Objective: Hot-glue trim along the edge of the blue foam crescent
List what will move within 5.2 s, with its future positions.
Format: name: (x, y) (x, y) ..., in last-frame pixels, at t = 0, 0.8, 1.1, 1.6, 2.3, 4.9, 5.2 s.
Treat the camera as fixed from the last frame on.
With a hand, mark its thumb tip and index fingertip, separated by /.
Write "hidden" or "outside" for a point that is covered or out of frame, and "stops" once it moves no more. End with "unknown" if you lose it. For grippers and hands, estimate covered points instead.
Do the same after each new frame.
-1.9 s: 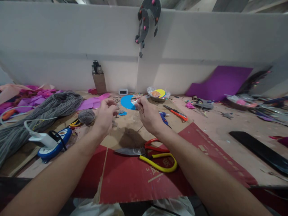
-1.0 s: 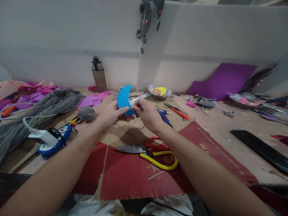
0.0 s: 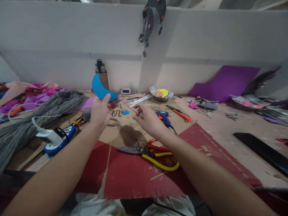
blue foam crescent: (100, 89) (69, 83) (101, 89) (110, 93) (111, 97) (119, 99) (122, 100)
blue hot glue gun: (163, 116) (163, 116) (159, 114) (156, 110) (150, 105) (161, 116) (161, 116)
gray yarn strand: (129, 107) (124, 126) (127, 127) (129, 127) (130, 126) (131, 127) (140, 130)
left hand: (112, 94)/(109, 94) (82, 83)/(81, 82) (112, 94)/(110, 93) (119, 98)/(118, 99) (120, 101)/(118, 103) (126, 106)/(124, 108) (128, 107)/(127, 108)
right hand: (134, 116)/(133, 109) (156, 108)/(156, 107) (156, 113)/(160, 115) unknown

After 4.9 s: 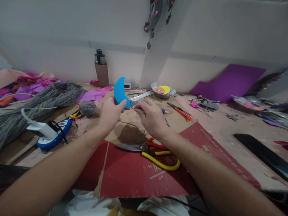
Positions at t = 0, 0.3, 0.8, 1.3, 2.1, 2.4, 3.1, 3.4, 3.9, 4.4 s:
blue foam crescent: (119, 93) (122, 94) (112, 91) (117, 94) (132, 98) (133, 98) (132, 108) (128, 114) (131, 118) (132, 112)
gray yarn strand: (131, 124) (141, 127) (135, 107) (135, 107) (148, 122) (151, 124) (152, 127) (152, 127) (152, 128) (145, 128)
left hand: (127, 101)/(125, 103) (129, 102)/(127, 103) (122, 96)/(119, 96) (127, 100)/(125, 100) (140, 108)/(138, 105) (141, 108)/(140, 105) (142, 113)/(140, 111) (137, 110)/(138, 103) (137, 108)/(134, 108) (143, 116)/(138, 116)
right hand: (137, 108)/(135, 111) (139, 105)/(140, 112) (136, 113)/(140, 104) (138, 106)/(139, 109) (142, 102)/(143, 106) (143, 101)/(143, 107) (144, 103)/(143, 109) (145, 102)/(146, 107) (145, 106)/(147, 110) (142, 114)/(143, 115)

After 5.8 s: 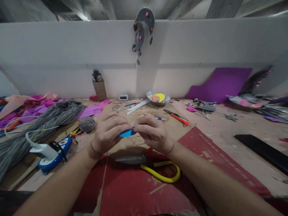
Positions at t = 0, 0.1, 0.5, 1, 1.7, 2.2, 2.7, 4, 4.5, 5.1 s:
blue foam crescent: (126, 133) (126, 129) (122, 125) (125, 126) (100, 114) (84, 106) (82, 107) (115, 119) (118, 122) (118, 120)
scissors with red and yellow handles: (147, 162) (147, 162) (147, 162) (147, 162) (147, 162) (147, 162) (147, 162) hidden (196, 137) (196, 137)
gray yarn strand: (135, 142) (135, 142) (135, 122) (143, 136) (130, 130) (149, 90) (133, 149) (129, 150) (133, 147) (127, 148)
left hand: (129, 132)/(133, 129) (130, 128)/(132, 125) (133, 124)/(130, 125) (135, 129)/(131, 128) unknown
right hand: (139, 130)/(133, 132) (138, 127)/(135, 126) (136, 122)/(137, 117) (137, 121)/(137, 124) (147, 111)/(146, 116) (210, 76)/(185, 92) (141, 138)/(135, 143) unknown

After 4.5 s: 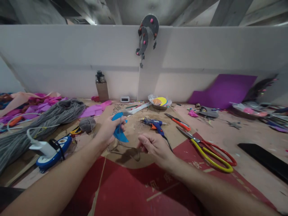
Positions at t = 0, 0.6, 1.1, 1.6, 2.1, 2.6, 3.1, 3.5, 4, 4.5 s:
blue hot glue gun: (155, 124) (155, 124) (153, 122) (154, 112) (146, 119) (145, 120) (145, 121) (145, 121) (146, 121) (147, 120)
left hand: (127, 117)/(123, 119) (126, 117)/(122, 118) (125, 116)/(121, 118) (124, 119)/(121, 120) (125, 120)/(123, 123) (126, 121)/(123, 123) stops
right hand: (138, 134)/(137, 146) (151, 122)/(150, 122) (156, 128)/(157, 128) (150, 124)/(151, 118) (146, 130)/(144, 125) stops

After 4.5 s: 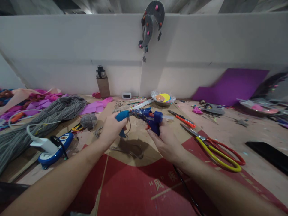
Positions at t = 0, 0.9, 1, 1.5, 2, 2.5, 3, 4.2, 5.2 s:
blue foam crescent: (122, 118) (123, 118) (123, 118) (122, 118) (121, 116) (123, 119) (128, 124) (130, 125) (131, 125)
blue hot glue gun: (151, 116) (158, 111) (158, 110) (155, 121) (161, 122) stops
gray yarn strand: (133, 148) (133, 147) (133, 147) (131, 146) (126, 125) (134, 119) (145, 139) (147, 135) (149, 137)
left hand: (128, 119)/(126, 121) (130, 120)/(127, 120) (130, 119)/(127, 120) (130, 119)/(127, 119) (126, 116)/(125, 116) (130, 120)/(127, 120) (135, 128)/(132, 129) (140, 128)/(134, 129) (136, 128)/(141, 127)

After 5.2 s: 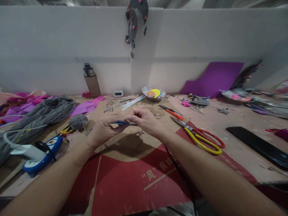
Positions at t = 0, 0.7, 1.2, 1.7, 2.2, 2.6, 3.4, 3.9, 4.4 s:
blue foam crescent: (121, 123) (119, 124) (121, 108) (119, 110) (112, 107) (115, 107) (108, 107) (105, 105) (103, 105)
gray yarn strand: (139, 133) (138, 135) (138, 134) (139, 136) (128, 120) (135, 134) (135, 134) (131, 127) (130, 134)
left hand: (127, 125)/(131, 124) (123, 124)/(126, 119) (114, 113)/(107, 105) (126, 115)/(126, 118) (120, 112)/(120, 115) (122, 113)/(122, 117) (123, 115)/(122, 113) (119, 112)/(117, 113) (116, 111)/(112, 112)
right hand: (125, 117)/(133, 122) (124, 117)/(131, 121) (129, 111)/(137, 116) (126, 116)/(133, 120) (127, 122)/(125, 117) (127, 120)/(127, 122) (127, 119)/(128, 121) (127, 117)/(129, 121) (147, 124)/(151, 123)

